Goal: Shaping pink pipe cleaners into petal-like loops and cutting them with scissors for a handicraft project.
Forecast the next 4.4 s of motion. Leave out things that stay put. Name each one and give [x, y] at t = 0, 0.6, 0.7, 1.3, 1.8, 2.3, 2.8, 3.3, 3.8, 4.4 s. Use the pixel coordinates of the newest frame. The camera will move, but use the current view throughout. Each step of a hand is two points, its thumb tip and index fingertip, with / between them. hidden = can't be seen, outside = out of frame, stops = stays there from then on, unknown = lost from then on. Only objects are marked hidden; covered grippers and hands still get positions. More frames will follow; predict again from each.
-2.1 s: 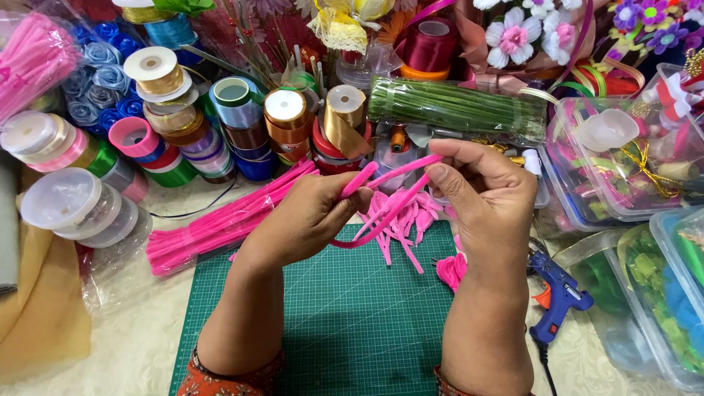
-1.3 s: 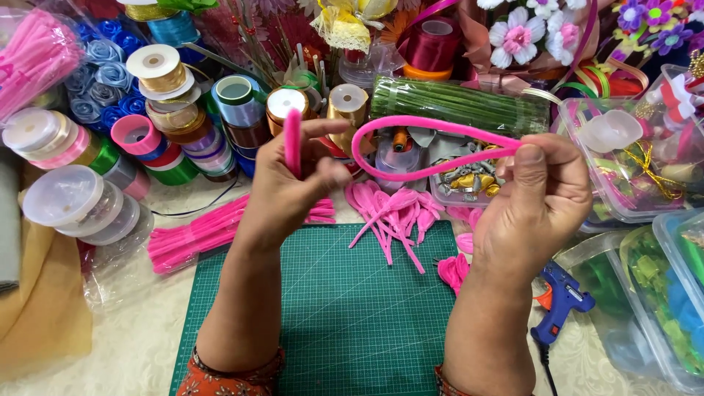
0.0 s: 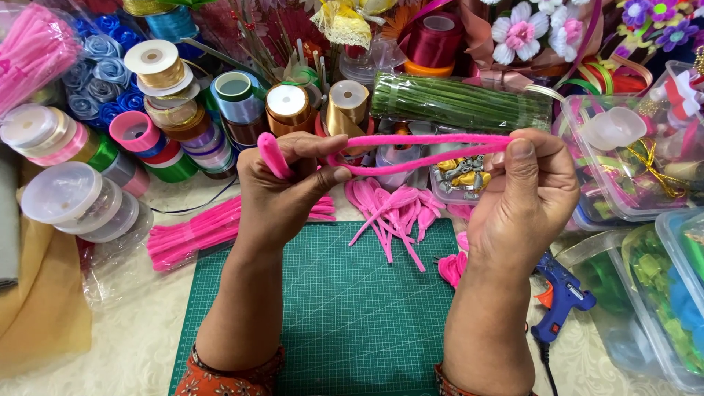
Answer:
black and orange scissors: hidden hidden hidden [492, 324] [492, 324] [500, 346] [478, 317] [363, 279] [374, 274] [397, 267]
hot pink pipe cleaner: [418, 152] [415, 149] [415, 149] [256, 156] [250, 194] [360, 247] [346, 242] [350, 249] [367, 268] [364, 271]
hot pink pipe cleaner: [274, 156] [266, 149] [262, 145] [171, 137] [277, 205] [335, 241] [320, 244] [328, 258] [345, 289] [339, 273]
left hand: [352, 173]/[343, 140] [336, 161]/[332, 148] [330, 154]/[327, 138] [197, 122]/[225, 105] [203, 146]/[231, 152] [360, 249]/[366, 263] [345, 246]/[348, 258] [347, 255]/[358, 244] [358, 279]/[370, 266] [359, 273]/[350, 297]
right hand: [519, 140]/[520, 142] [513, 145]/[510, 147] [512, 146]/[508, 150] [332, 226]/[332, 219] [506, 337]/[516, 310] [515, 374]/[522, 357] [473, 363]/[474, 341] [382, 317]/[355, 341] [398, 309]/[365, 335] [404, 297]/[407, 327]

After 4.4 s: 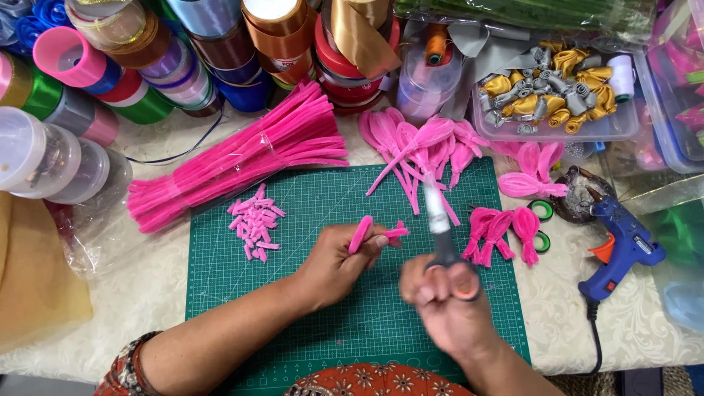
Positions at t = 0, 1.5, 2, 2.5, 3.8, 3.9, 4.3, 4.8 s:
black and orange scissors: [444, 244] [416, 272] [446, 283] [509, 298] [487, 321] stops
hot pink pipe cleaner: [391, 233] [395, 263] [397, 254] [368, 240] [374, 193] [377, 180] [351, 179] [334, 125]
hot pink pipe cleaner: [360, 235] [384, 252] [379, 248] [371, 208] [331, 256] stops
short hot pink pipe cleaner piece: hidden hidden hidden [384, 233] [368, 268] stops
left hand: [384, 237]/[374, 263] [380, 270]/[391, 271] [372, 266]/[380, 267] [363, 242]/[368, 199] [387, 201]/[392, 186] [390, 189]/[393, 172] [346, 192]/[366, 169] [328, 147]/[347, 115]
right hand: [443, 268]/[444, 299] [450, 297]/[424, 328] [475, 314]/[441, 331] [524, 335]/[536, 279] [446, 155]/[451, 163] [465, 132]/[468, 143] [429, 168]/[431, 160] [417, 166]/[431, 136]

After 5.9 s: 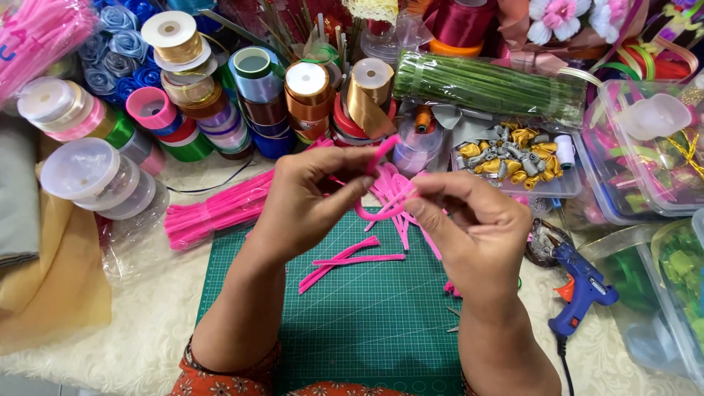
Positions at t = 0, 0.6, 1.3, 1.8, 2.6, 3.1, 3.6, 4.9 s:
hot pink pipe cleaner: [372, 209] [397, 204] [418, 184] [427, 180] [433, 182] [399, 201] [357, 320] [357, 320]
short hot pink pipe cleaner piece: [361, 260] [361, 260] [361, 260] [361, 260] [361, 260] [361, 260] [353, 260] [305, 130]
left hand: [375, 181]/[382, 153] [392, 201]/[407, 179] [402, 237]/[399, 165] [408, 203]/[395, 167] [405, 202]/[391, 182] [365, 214]/[328, 123] [289, 158]/[256, 107] [335, 135]/[337, 112]
right hand: [405, 204]/[417, 185] [417, 187]/[422, 159] [457, 167]/[459, 160] [474, 172]/[475, 164] [481, 175]/[481, 168] [436, 185]/[437, 180] [384, 265]/[381, 255] [352, 212]/[349, 210]

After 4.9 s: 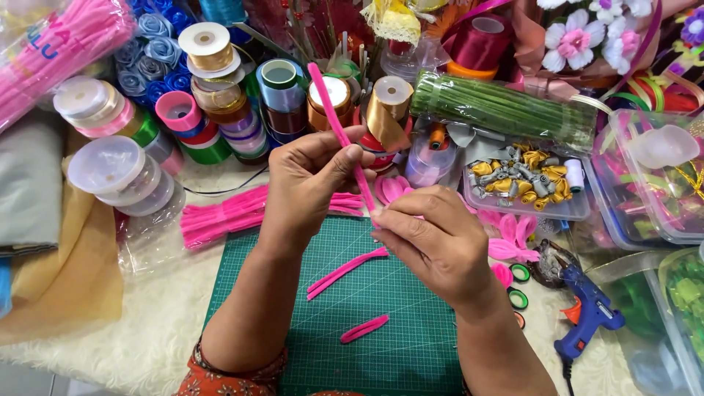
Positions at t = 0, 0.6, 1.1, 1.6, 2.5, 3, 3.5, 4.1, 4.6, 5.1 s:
short hot pink pipe cleaner piece: [343, 141] [414, 182] [434, 187] [433, 198] [432, 198] [432, 196] [447, 191] [454, 194] [404, 229] [350, 319]
left hand: [362, 146]/[363, 125] [411, 195]/[421, 174] [409, 201]/[430, 189] [405, 210]/[426, 204] [401, 213]/[424, 203] [407, 206]/[425, 182] [426, 209]/[420, 171] [424, 198]/[424, 182] [371, 180]/[330, 121] [303, 154]/[285, 119]
right hand: [375, 220]/[373, 218] [430, 199]/[435, 194] [460, 171]/[465, 164] [441, 182]/[444, 174] [441, 189]/[445, 172] [455, 183]/[457, 177] [487, 183]/[489, 182] [495, 190]/[496, 189] [436, 218]/[446, 214] [389, 271]/[382, 261]

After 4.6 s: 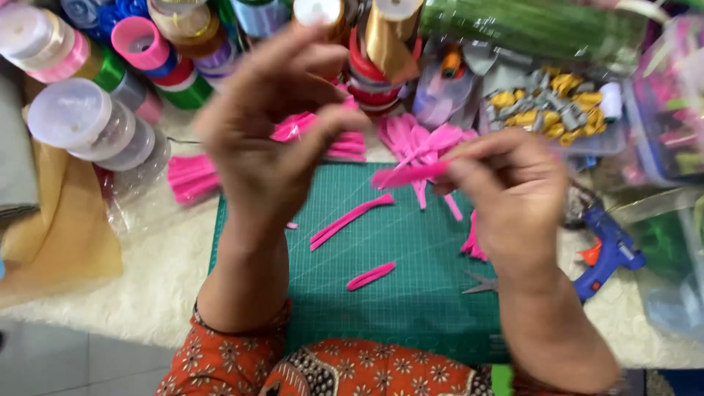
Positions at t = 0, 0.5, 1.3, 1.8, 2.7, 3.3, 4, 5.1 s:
hot pink pipe cleaner: [349, 219] [349, 219] [354, 177] [359, 93] [355, 97] [442, 119] [455, 112] [447, 111]
short hot pink pipe cleaner piece: [412, 174] [354, 271] stops
short hot pink pipe cleaner piece: [351, 221] [351, 221] [359, 228] [376, 223] [362, 216] stops
left hand: [371, 113]/[312, 30] [277, 79]/[247, 28] [317, 78]/[298, 24] [384, 123]/[385, 105] [358, 69]/[359, 29] [408, 137]/[429, 116] [417, 129]/[425, 79] [407, 128]/[403, 107]
right hand: [450, 160]/[462, 155] [395, 219]/[387, 209] [390, 192]/[388, 199] [374, 154]/[370, 153] [388, 131]/[388, 131] [457, 105]/[464, 73] [485, 86]/[481, 86] [488, 95]/[485, 103]

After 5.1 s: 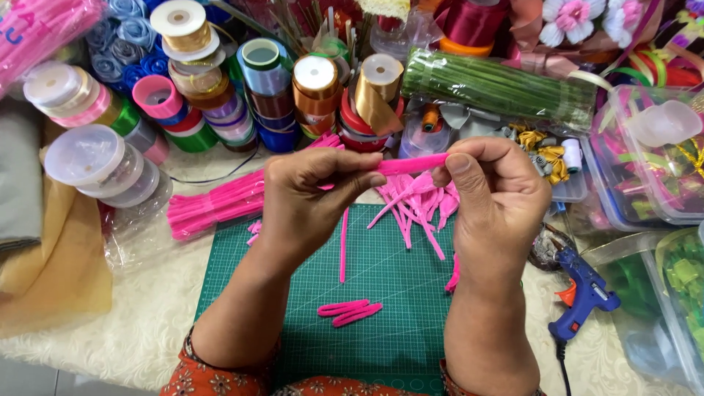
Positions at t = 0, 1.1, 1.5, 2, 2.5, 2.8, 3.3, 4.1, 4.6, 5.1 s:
hot pink pipe cleaner: [412, 165] [315, 300] stops
short hot pink pipe cleaner piece: [343, 244] [355, 205] [369, 196] [308, 144] [315, 142] [356, 139] [394, 174] [400, 180] [425, 169] [439, 165]
left hand: [387, 176]/[383, 158] [338, 145]/[341, 134] [380, 150]/[381, 142] [299, 97]/[307, 95] [329, 118]/[322, 87] [375, 151]/[374, 123] [387, 169]/[398, 146] [383, 179]/[407, 151] [427, 206]/[417, 140] [424, 189]/[416, 156]
right hand: [452, 151]/[452, 156] [365, 198]/[350, 194] [370, 186]/[354, 172] [356, 197]/[349, 201] [353, 205]/[346, 208] [386, 181]/[392, 169] [404, 168]/[417, 141] [414, 158]/[415, 158] [455, 146]/[456, 153] [467, 146]/[468, 155]

